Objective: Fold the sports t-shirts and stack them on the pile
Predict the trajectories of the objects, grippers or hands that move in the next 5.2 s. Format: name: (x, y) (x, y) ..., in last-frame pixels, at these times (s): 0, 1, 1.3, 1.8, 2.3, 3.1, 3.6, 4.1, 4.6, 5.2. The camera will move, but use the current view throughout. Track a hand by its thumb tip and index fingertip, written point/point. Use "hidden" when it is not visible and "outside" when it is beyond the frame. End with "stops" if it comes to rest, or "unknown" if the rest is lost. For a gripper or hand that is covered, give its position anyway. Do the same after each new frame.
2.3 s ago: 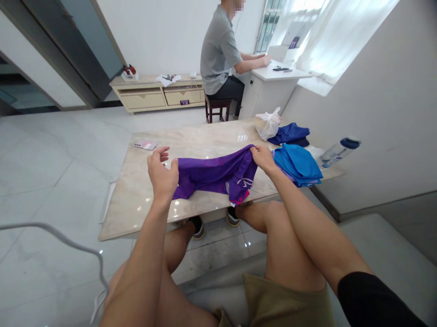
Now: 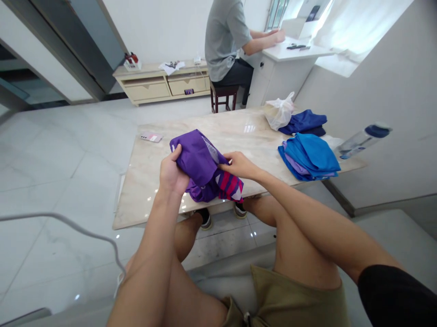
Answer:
purple sports t-shirt: (205, 168) (221, 175) (222, 179) (224, 176) (223, 176) (225, 176) (225, 176) (225, 176) (228, 177) (221, 177)
left hand: (182, 143)/(188, 140) (206, 165)/(200, 159) (227, 168)/(221, 152) (198, 145)/(200, 145) (184, 147)/(189, 140) (182, 145)/(184, 142) (186, 147)/(191, 144) (190, 147)/(193, 144) (231, 164)/(228, 168) (202, 153)/(203, 154)
right hand: (217, 166)/(218, 167) (235, 141)/(238, 146) (233, 147)/(234, 152) (242, 137)/(244, 141) (237, 138)/(240, 143) (238, 139)/(239, 143) (237, 140)/(239, 144) (237, 140)/(239, 143) (243, 134)/(243, 142) (239, 142)/(242, 145)

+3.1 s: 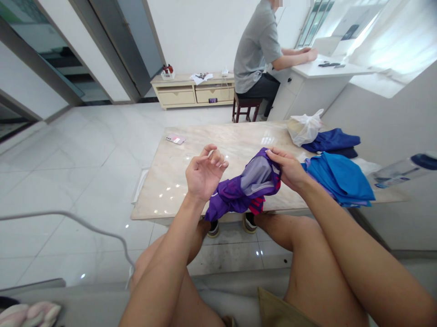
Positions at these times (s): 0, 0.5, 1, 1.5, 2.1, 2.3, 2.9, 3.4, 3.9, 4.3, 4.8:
purple sports t-shirt: (244, 186) (245, 186) (245, 187) (249, 188) (240, 187) (237, 185) (236, 188) (235, 188) (236, 188) (232, 203) (248, 213)
left hand: (211, 151)/(213, 149) (214, 153)/(219, 151) (217, 154)/(220, 151) (253, 175)/(248, 178) (225, 160)/(226, 161) (220, 159)/(217, 158) (217, 153)/(215, 162) (214, 153)/(214, 161) (218, 153)/(216, 161) (201, 203)/(193, 204) (167, 211)/(172, 206)
right hand: (263, 152)/(263, 156) (262, 153)/(263, 156) (262, 153)/(262, 156) (271, 148)/(268, 155) (263, 155)/(266, 158) (266, 150)/(268, 159) (260, 157)/(262, 159) (265, 153)/(265, 161) (265, 150)/(267, 160) (253, 171)/(259, 176) (323, 175)/(308, 172)

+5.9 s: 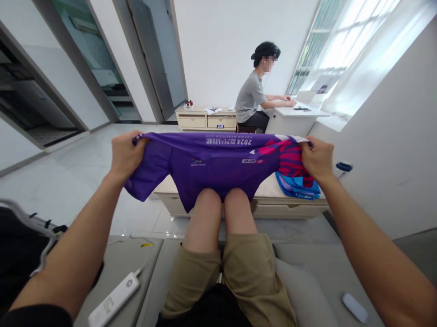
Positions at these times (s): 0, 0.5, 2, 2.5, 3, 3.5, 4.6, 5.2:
purple sports t-shirt: (220, 163) (218, 175) (227, 168) (223, 167) (223, 172) (223, 172) (223, 172) (222, 175)
left hand: (149, 137)/(151, 140) (150, 151)/(152, 151) (214, 149)/(211, 145) (203, 185)/(203, 183) (209, 226)/(207, 207) (201, 241)/(206, 221) (225, 188)/(226, 185) (215, 181)/(212, 178)
right hand: (299, 141)/(295, 146) (297, 147)/(297, 155) (238, 150)/(243, 146) (244, 191)/(243, 186) (232, 218)/(249, 201) (251, 224)/(268, 207) (270, 182)/(269, 184) (239, 173)/(242, 176)

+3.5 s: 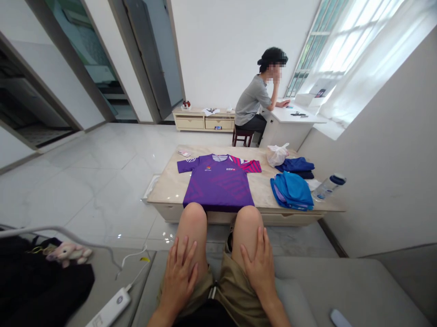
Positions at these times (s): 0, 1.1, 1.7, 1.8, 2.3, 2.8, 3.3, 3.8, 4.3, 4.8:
purple sports t-shirt: (218, 182) (218, 182) (217, 185) (215, 185) (215, 187) (216, 187) (213, 185) (211, 183) (210, 185) (215, 183)
left hand: (192, 262)/(197, 241) (219, 201)/(221, 196) (210, 191)/(207, 187) (210, 188)/(207, 189) (214, 186)/(213, 186) (214, 188)/(213, 187) (211, 183)/(210, 183) (192, 181)/(190, 180) (188, 174)/(183, 173) (201, 174)/(195, 171)
right hand: (243, 244)/(260, 227) (264, 196)/(263, 196) (235, 182)/(237, 185) (242, 181)/(244, 185) (250, 179)/(258, 178) (255, 183)/(256, 187) (253, 177)/(256, 179) (232, 173)/(232, 173) stops

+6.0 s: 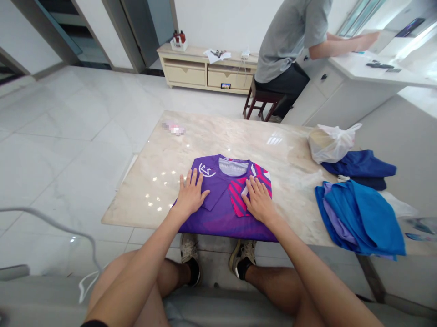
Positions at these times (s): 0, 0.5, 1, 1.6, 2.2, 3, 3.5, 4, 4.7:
purple sports t-shirt: (225, 198) (226, 198) (230, 207) (230, 211) (229, 229) (223, 181) (224, 187) (222, 192) (222, 192)
left hand: (208, 190)/(202, 174) (213, 194)/(211, 181) (205, 198)/(203, 199) (201, 192)/(194, 187) (199, 203)/(194, 197) (196, 119)/(195, 115) (171, 200)/(180, 192) (217, 286)/(220, 272) (175, 297)/(183, 278)
right hand: (243, 194)/(246, 180) (244, 190)/(247, 178) (266, 202)/(266, 199) (271, 202)/(273, 201) (273, 204)/(273, 203) (277, 121)/(281, 123) (264, 210)/(264, 211) (246, 312)/(248, 269) outside/(316, 312)

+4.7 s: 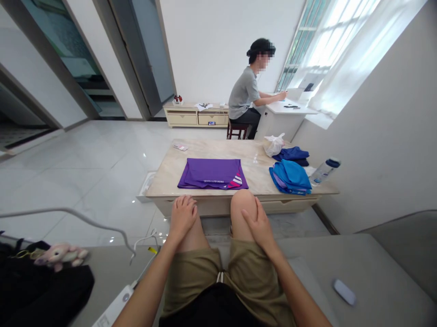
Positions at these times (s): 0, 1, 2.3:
right hand: (244, 210)/(255, 197) (220, 212)/(234, 198) (238, 199)/(242, 216)

